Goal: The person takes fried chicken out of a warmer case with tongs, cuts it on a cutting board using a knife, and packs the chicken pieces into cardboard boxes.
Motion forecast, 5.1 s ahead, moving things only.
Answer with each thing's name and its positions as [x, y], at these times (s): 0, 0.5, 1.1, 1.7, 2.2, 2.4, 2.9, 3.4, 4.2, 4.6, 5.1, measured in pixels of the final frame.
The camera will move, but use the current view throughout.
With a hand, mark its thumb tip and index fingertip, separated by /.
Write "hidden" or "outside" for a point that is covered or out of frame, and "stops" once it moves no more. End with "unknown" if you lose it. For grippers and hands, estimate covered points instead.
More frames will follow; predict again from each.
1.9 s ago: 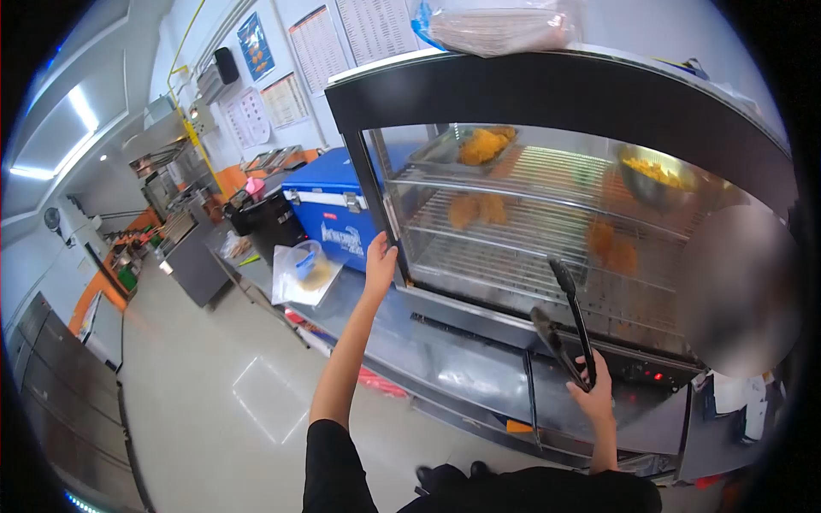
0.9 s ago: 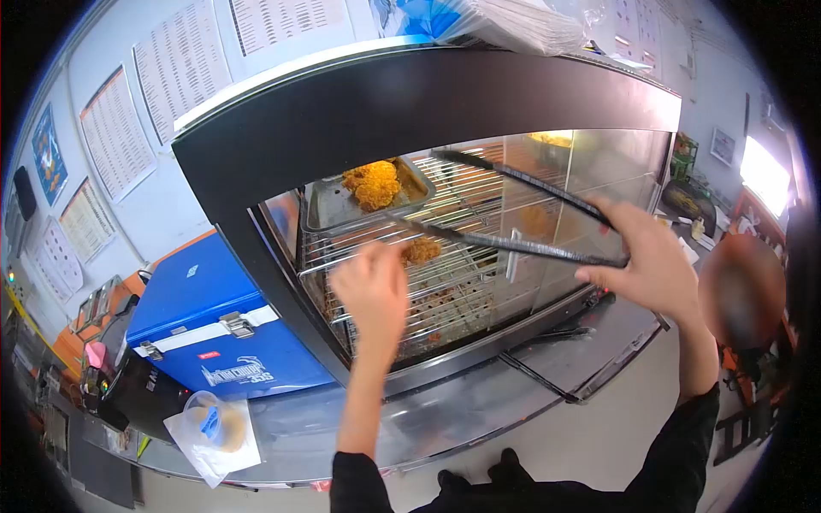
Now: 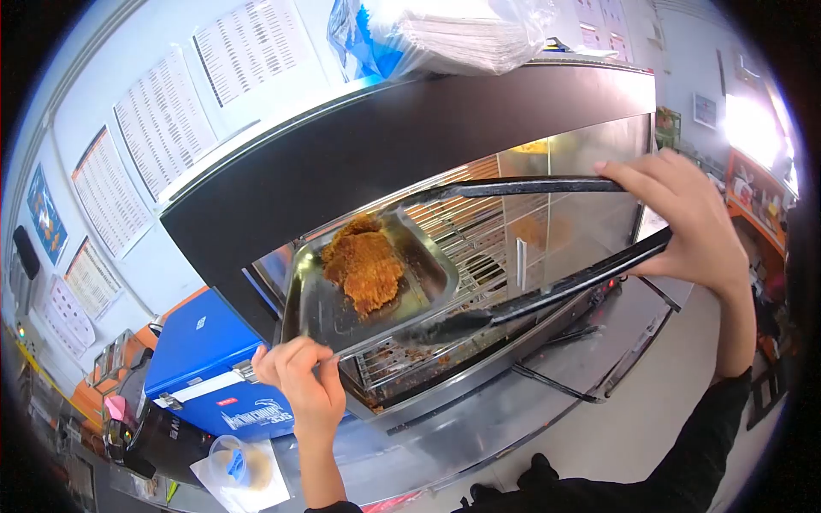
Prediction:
black metal tongs: [558, 237] [568, 200] [470, 289] [461, 290] [467, 228] [459, 280] [510, 302] [466, 270] [517, 303] [559, 315] [606, 256]
stainless steel tray: [368, 285] [381, 318] [387, 321] [390, 329] [390, 337] [392, 338] [391, 338] [393, 312] [404, 301] [407, 307] [408, 308]
broad fried chicken cutlet: [367, 269] [383, 295] [346, 311] [362, 331] [342, 265] [340, 322] [349, 348] [348, 275] [365, 275] [405, 347] [381, 334]
long fried chicken cutlet: hidden hidden [380, 270] [368, 303] [359, 330] [386, 315] [387, 358] [378, 319] [402, 302] [453, 364] [414, 377]
fried chicken cutlet: [357, 231] [354, 239] [376, 241] [381, 251] [403, 267] [406, 273] [405, 283] [405, 261] [407, 258] [411, 293] [434, 287]
left hand: [330, 354]/[324, 354] [336, 410]/[341, 425] [396, 428]/[350, 451] [395, 441]/[347, 465] [391, 456]/[341, 473] [391, 457]/[348, 452] [391, 459]/[351, 454] [398, 410]/[344, 418] [424, 400]/[396, 410] [425, 418]/[393, 426] [408, 415]/[372, 404]
right hand: [632, 271]/[616, 170] [648, 202]/[616, 125] [551, 274]/[500, 233] [545, 237]/[486, 229] [559, 216]/[517, 173] [536, 251]/[469, 230] [605, 289]/[537, 212] [553, 298]/[517, 235] [560, 348]/[545, 282] [623, 341]/[600, 250] [693, 307]/[656, 165]

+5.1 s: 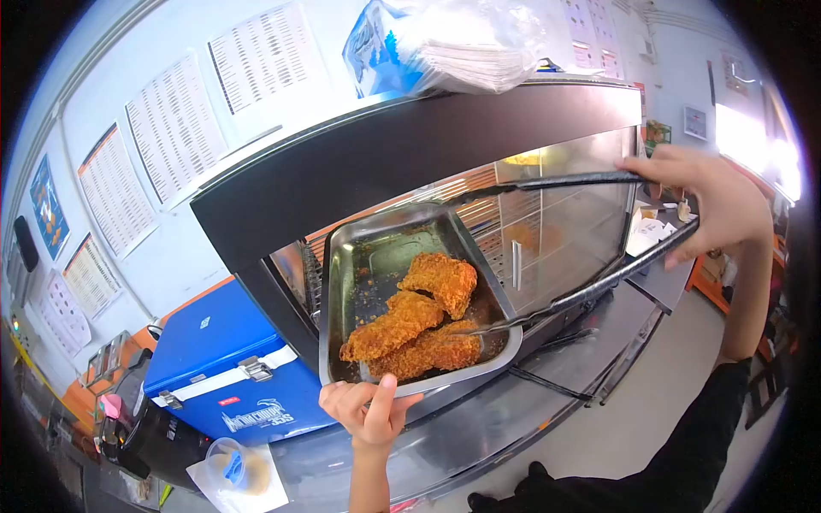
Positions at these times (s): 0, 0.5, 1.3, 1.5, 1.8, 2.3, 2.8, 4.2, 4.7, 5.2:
black metal tongs: [590, 237] [571, 221] [543, 251] [535, 266] [517, 257] [523, 278] [496, 258] [708, 231] [676, 214] [662, 207]
stainless steel tray: [414, 301] [430, 304] [421, 311] [420, 307] [424, 305] [427, 296] [430, 281] [440, 210] hidden hidden
broad fried chicken cutlet: [389, 327] [373, 340] [387, 336] [374, 337] [374, 325] [372, 317] [352, 288] [599, 170] [613, 194] [618, 205]
long fried chicken cutlet: [427, 351] [429, 358] [433, 364] [423, 358] [420, 353] [413, 343] [412, 325] [437, 218] hidden hidden
fried chicken cutlet: [440, 280] [441, 279] [424, 295] [429, 283] [431, 282] [428, 277] [409, 263] [666, 204] [651, 207] [644, 209]
left hand: [421, 391]/[389, 376] [435, 405]/[391, 412] [437, 401]/[394, 410] [437, 398]/[392, 399] [434, 399]/[382, 398] [442, 388]/[396, 390] [434, 363]/[398, 368] [510, 254]/[513, 231] unknown
right hand: [671, 276]/[628, 160] [616, 220]/[561, 183] [616, 257]/[569, 193] [603, 271]/[554, 194] [592, 272]/[547, 202] [587, 302]/[562, 234] [560, 275]/[524, 225] [731, 269]/[732, 231] unknown

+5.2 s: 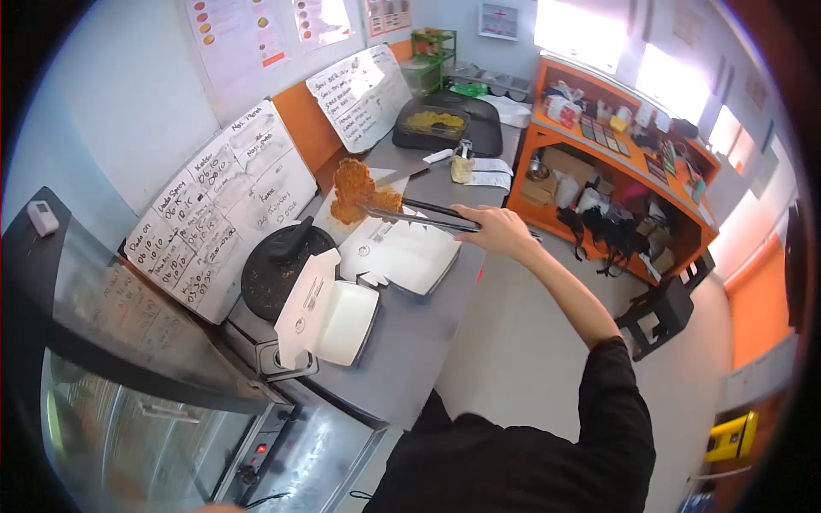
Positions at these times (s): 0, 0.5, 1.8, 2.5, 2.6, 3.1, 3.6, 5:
black metal tongs: [346, 266] [382, 190] [343, 199] [330, 186] [333, 192] [354, 141] [359, 162] [360, 157]
broad fried chicken cutlet: [280, 257] [338, 203] [339, 215] stops
fried chicken cutlet: [316, 266] [359, 209] [374, 193] stops
white-handled knife: [418, 171] [418, 171] [409, 174] [399, 143] [394, 136] [395, 181] [386, 191] [384, 198]
cardboard box with white lid: [404, 254] [403, 244] [413, 270] stops

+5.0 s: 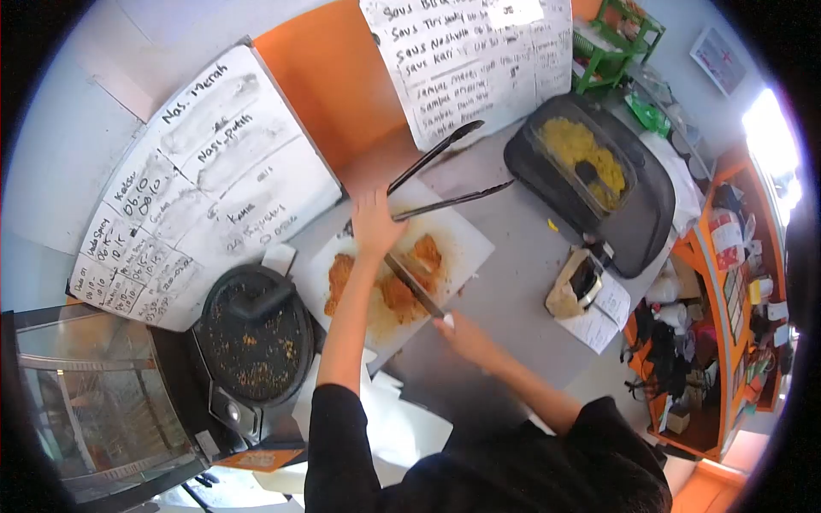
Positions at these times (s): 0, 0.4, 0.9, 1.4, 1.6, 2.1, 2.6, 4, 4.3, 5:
black metal tongs: [423, 186] [408, 187] [409, 186] [417, 170] [419, 172] [428, 140] [437, 138] [346, 213] [355, 220] [335, 221]
white-handled knife: [421, 294] [413, 305] [407, 286] [448, 282] [433, 273] [475, 271] [461, 255] [367, 311] [378, 318] [358, 316]
left hand: [402, 212]/[383, 180] [391, 222]/[367, 189] [384, 214]/[372, 179] [407, 201]/[382, 172] [400, 202]/[382, 171] [417, 177]/[391, 146] [427, 174]/[399, 142] [336, 243]/[311, 222] [342, 247]/[321, 220] [326, 247]/[301, 224]
right hand: [434, 316]/[446, 319] [432, 337]/[447, 338] [424, 310]/[436, 306] [461, 299]/[475, 293] [444, 290]/[458, 287] [483, 280]/[498, 279] [483, 278]/[492, 281] [377, 330]/[394, 326] [388, 335]/[406, 334] [365, 336]/[382, 340]

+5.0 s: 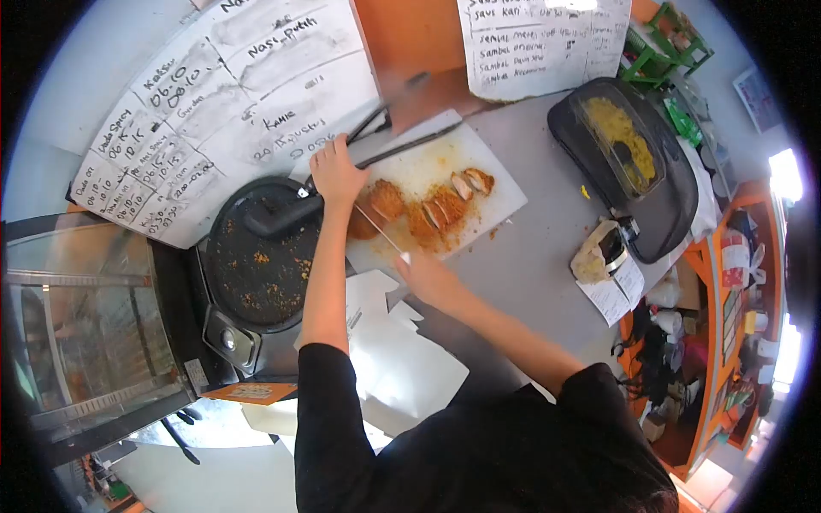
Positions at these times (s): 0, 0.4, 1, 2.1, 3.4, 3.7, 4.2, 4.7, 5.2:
black metal tongs: [378, 141] [400, 157] [414, 153] [400, 115] [410, 109] [421, 121] [441, 102] [449, 109] [452, 109]
white-handled knife: [389, 240] [431, 265] [456, 274] [454, 258] [439, 212] [456, 225] [489, 227] [472, 227] [468, 229]
left hand: [363, 167]/[342, 139] [376, 179]/[361, 145] [390, 184]/[375, 150] [382, 160]/[351, 132] [394, 136]/[373, 114] [403, 149]/[383, 123] [422, 137]/[397, 106] [435, 136]/[410, 106] [436, 135]/[411, 105]
right hand: [394, 261]/[409, 270] [432, 285]/[446, 286] [451, 281]/[465, 287] [450, 266]/[463, 267] [432, 227]/[447, 245] [442, 239]/[455, 260] [468, 233]/[491, 265] [464, 241]/[473, 273] [469, 248]/[475, 279]

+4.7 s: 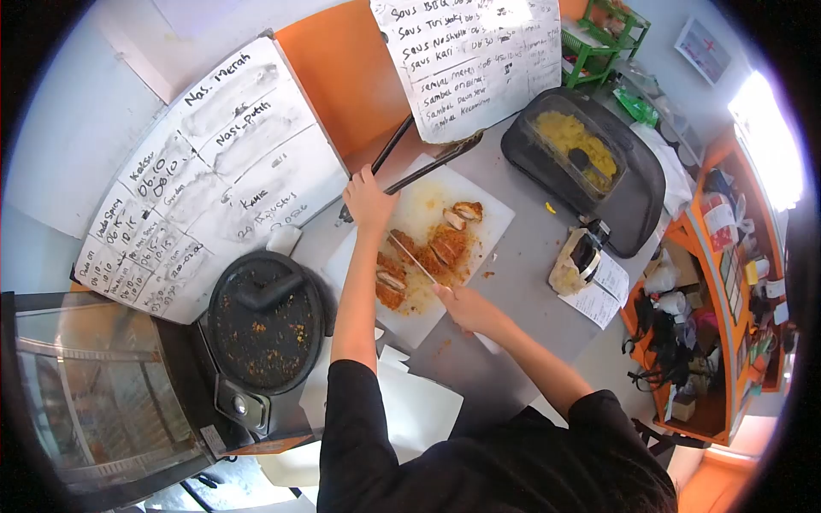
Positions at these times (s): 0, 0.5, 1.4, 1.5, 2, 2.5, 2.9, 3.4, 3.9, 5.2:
black metal tongs: [404, 163] [407, 162] [406, 176] [397, 177] [297, 222] [527, 336] [442, 340] [425, 334] [423, 316] [423, 307]
white-handled knife: [427, 273] [424, 275] [432, 278] [437, 279] [531, 291] [550, 389] stops
cardboard box with white lid: [404, 410] [404, 410] [404, 410] [404, 410] [404, 410] [404, 410] [404, 410] [377, 409] [378, 403] [378, 402]
left hand: [396, 190]/[368, 168] [397, 189]/[369, 166] [394, 196]/[374, 172] [385, 200]/[363, 177] [335, 299]/[306, 286] [521, 408]/[509, 369] [470, 417]/[455, 396] [422, 472]/[386, 459] [423, 471]/[389, 450] [422, 471]/[394, 465]
right hand: [435, 284]/[450, 311] [440, 290]/[454, 316] [436, 287]/[446, 310] [435, 285]/[447, 310] [526, 333]/[531, 332] [502, 386]/[512, 316] [444, 380]/[445, 335] [434, 341]/[429, 322] [442, 355]/[461, 298] [420, 331]/[443, 291]

